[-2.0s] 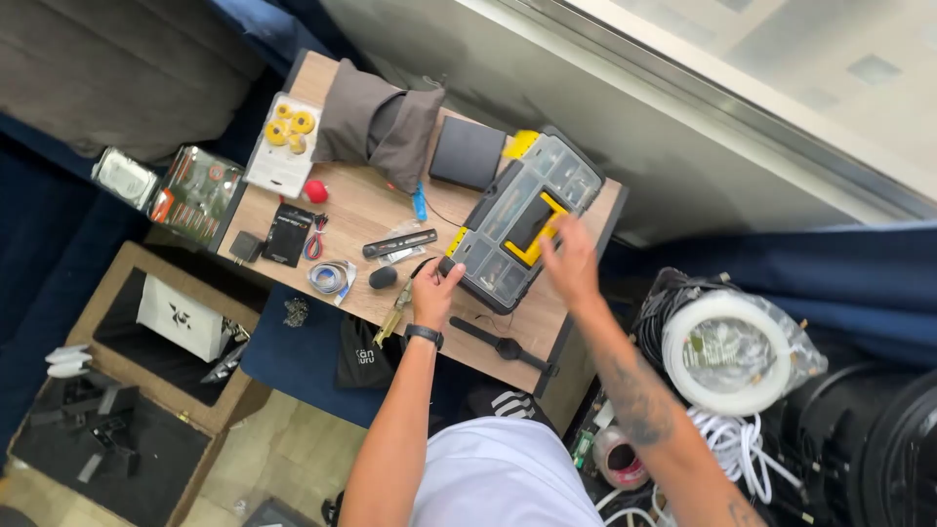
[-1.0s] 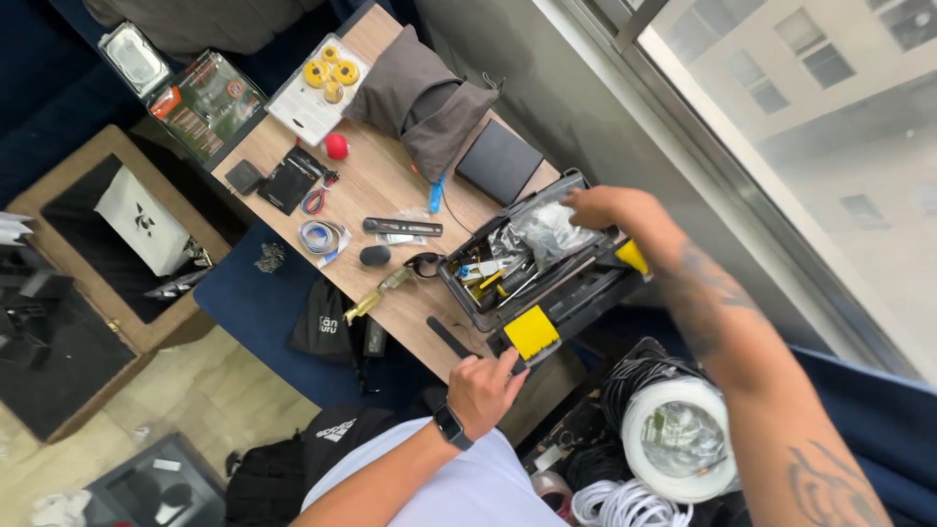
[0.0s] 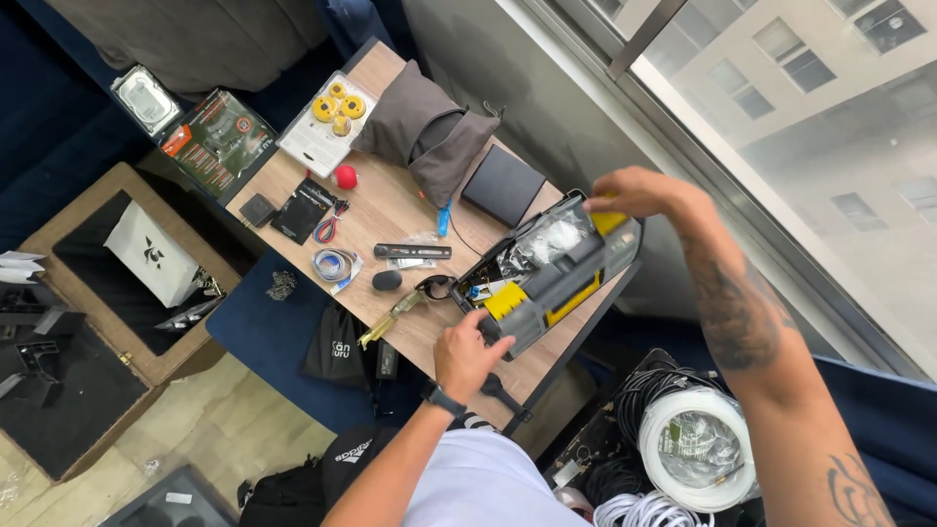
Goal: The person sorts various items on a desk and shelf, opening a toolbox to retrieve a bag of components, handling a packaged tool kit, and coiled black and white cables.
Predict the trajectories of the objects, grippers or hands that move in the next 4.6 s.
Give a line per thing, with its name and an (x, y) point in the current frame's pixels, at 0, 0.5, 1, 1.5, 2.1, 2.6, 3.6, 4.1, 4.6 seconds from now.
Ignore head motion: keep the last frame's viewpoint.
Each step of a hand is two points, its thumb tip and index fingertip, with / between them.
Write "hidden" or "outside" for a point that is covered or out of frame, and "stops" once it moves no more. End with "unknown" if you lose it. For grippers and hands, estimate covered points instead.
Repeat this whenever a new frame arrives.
left hand: (513, 342)/(490, 316) (475, 293)/(441, 273) (475, 294)/(461, 269) (488, 291)/(475, 284) (555, 353)/(531, 341) (475, 332)/(485, 318) (503, 276)/(504, 273) (476, 305)/(462, 286) (506, 321)/(482, 279)
right hand: (582, 211)/(597, 212) (574, 206)/(572, 174) (535, 211)/(548, 209) (549, 194)/(561, 200) (632, 221)/(636, 236) (617, 330)/(615, 315) (580, 333)/(581, 316) (535, 329)/(540, 312) (526, 235)/(546, 209)

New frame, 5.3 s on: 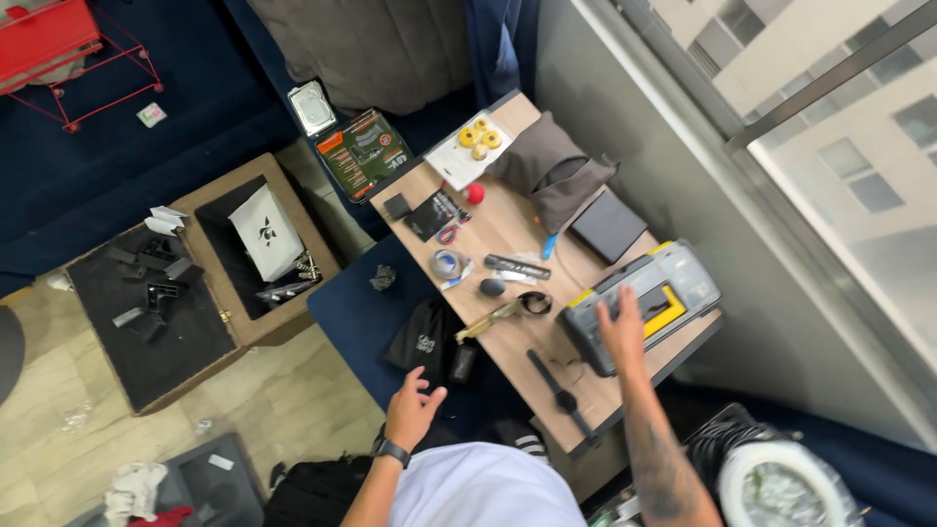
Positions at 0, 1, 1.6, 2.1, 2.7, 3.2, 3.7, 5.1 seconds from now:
left hand: (442, 390)/(422, 369) (428, 437)/(426, 423) (458, 519)/(460, 498) outside/(469, 498) outside/(447, 521) outside outside outside
right hand: (600, 305)/(622, 287) outside outside outside outside outside outside outside

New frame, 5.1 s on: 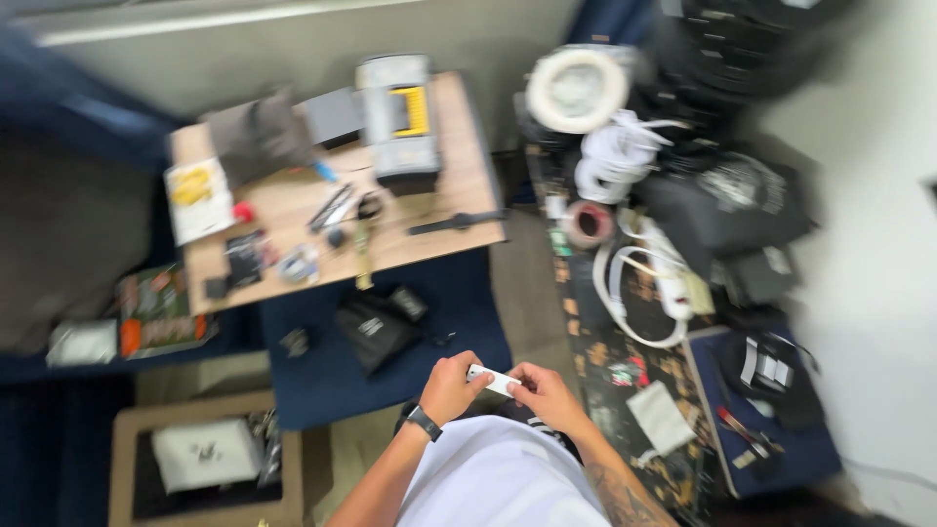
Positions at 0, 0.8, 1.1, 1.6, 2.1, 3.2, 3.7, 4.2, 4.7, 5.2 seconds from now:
small flat white plastic plate: (495, 381) (312, 423) (299, 477) outside outside hidden hidden hidden hidden hidden
left hand: (489, 377)/(478, 376) (310, 421)/(303, 416) (289, 481)/(287, 470) outside outside (190, 429)/(198, 419) (367, 353)/(370, 343) (437, 368)/(443, 357) (498, 378)/(501, 365) (597, 359)/(590, 341)
right hand: (509, 386)/(508, 388) (340, 411)/(346, 411) (332, 455)/(337, 454) outside/(284, 523) outside (243, 402)/(240, 416) (462, 378)/(447, 375) (482, 474)/(468, 456) (569, 466)/(555, 445) (689, 444)/(669, 424)

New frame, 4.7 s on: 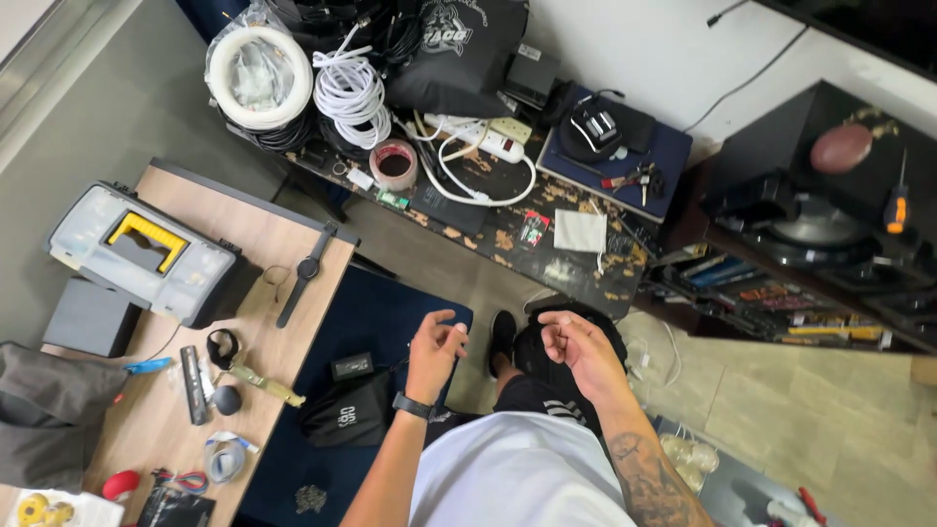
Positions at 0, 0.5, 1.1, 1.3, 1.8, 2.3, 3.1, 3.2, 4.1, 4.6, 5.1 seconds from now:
bundled black cable: (426, 158) (426, 158) (426, 158) (426, 158) (426, 158) (426, 158) (429, 156) (433, 160) (465, 177) (510, 194) (500, 184)
left hand: (461, 326)/(454, 316) (501, 235)/(485, 230) (433, 275)/(418, 272) (407, 295)/(394, 292) (352, 333)/(343, 329) (351, 327)/(343, 326) (346, 253)/(334, 254) (343, 253)/(332, 253) (266, 244)/(288, 243) (388, 211)/(401, 216) (377, 196)/(378, 196)
right hand: (563, 319)/(542, 318) (606, 217)/(584, 220) (542, 197)/(524, 208) (511, 213)/(495, 224) (450, 255)/(437, 265) (460, 250)/(464, 239) (428, 181)/(433, 169) (432, 174)/(435, 165) (473, 173)/(473, 179) (512, 199)/(514, 194) (508, 185)/(503, 177)

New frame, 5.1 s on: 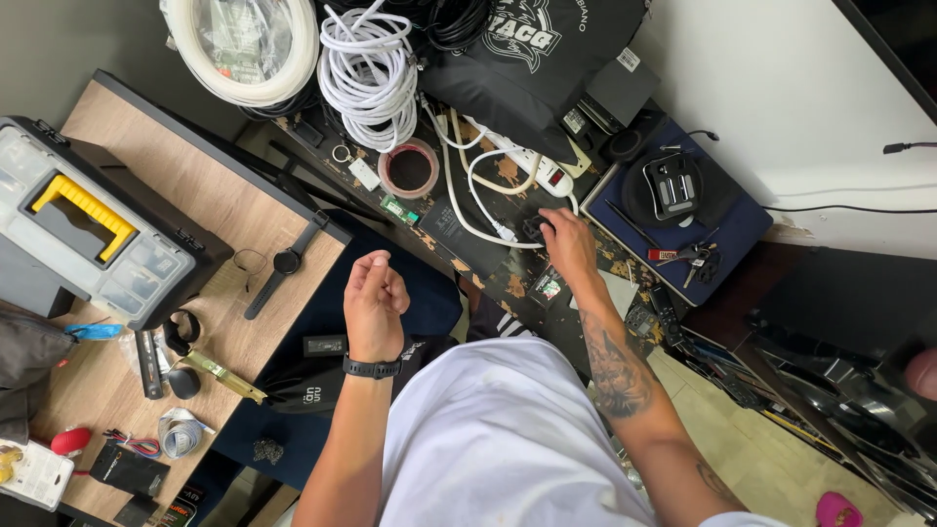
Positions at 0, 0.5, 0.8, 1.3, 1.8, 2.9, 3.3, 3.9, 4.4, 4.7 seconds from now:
bundled black cable: (534, 228) (548, 225) stops
small light grey drawstring pouch: (618, 293) (618, 293) (618, 293) (618, 293) (593, 296) (590, 290) (745, 203) (719, 194) stops
black remote control: (666, 312) (666, 312) (666, 312) (666, 312) (666, 312) (666, 312) (666, 312) (658, 306) (646, 295) (658, 301)
left hand: (383, 258)/(385, 253) (377, 259)/(375, 254) (368, 265)/(368, 260) (368, 270)/(368, 268) (409, 272)/(410, 269) (393, 320)/(396, 322) (420, 300)/(422, 303) (414, 301)/(417, 304) (442, 304)/(446, 306) (430, 317)/(433, 320)
right hand: (544, 224)/(540, 210) (510, 223)/(503, 217) (504, 224)/(503, 218) (585, 249)/(592, 247) (598, 312)/(607, 292) (606, 285)/(610, 283) (770, 233)/(771, 241) (658, 317)/(669, 301) (644, 308)/(654, 290) (618, 317)/(639, 318)

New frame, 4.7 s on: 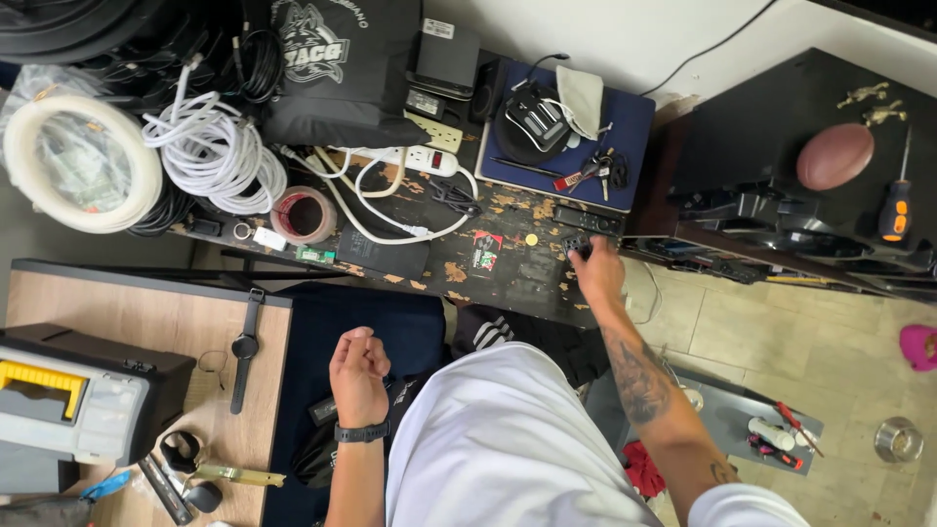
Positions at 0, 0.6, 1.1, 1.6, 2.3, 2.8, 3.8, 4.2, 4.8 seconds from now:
small coiled black cord: (577, 246) (524, 252) (510, 250) (488, 245) hidden hidden hidden hidden hidden
dark grey zipper bag with white logo: (340, 70) (340, 70) (340, 70) (343, 50) (337, 65) (361, 238) (387, 378) (370, 361) (370, 387)
left hand: (364, 331)/(368, 332) (366, 320)/(371, 316) (392, 320)/(358, 281) (332, 308)/(332, 297) (324, 309)/(328, 301) (346, 299)/(336, 278) (375, 403)/(390, 398) (351, 388)/(372, 387) (362, 422)/(376, 422)
right hand: (571, 253)/(591, 244) (534, 245)/(546, 244) (457, 202)/(462, 153) (392, 36)/(412, 55) (401, 24)/outside (417, 204)/(443, 142) (345, 354)/(349, 311) (331, 334)/(341, 308) (348, 349)/(356, 321)

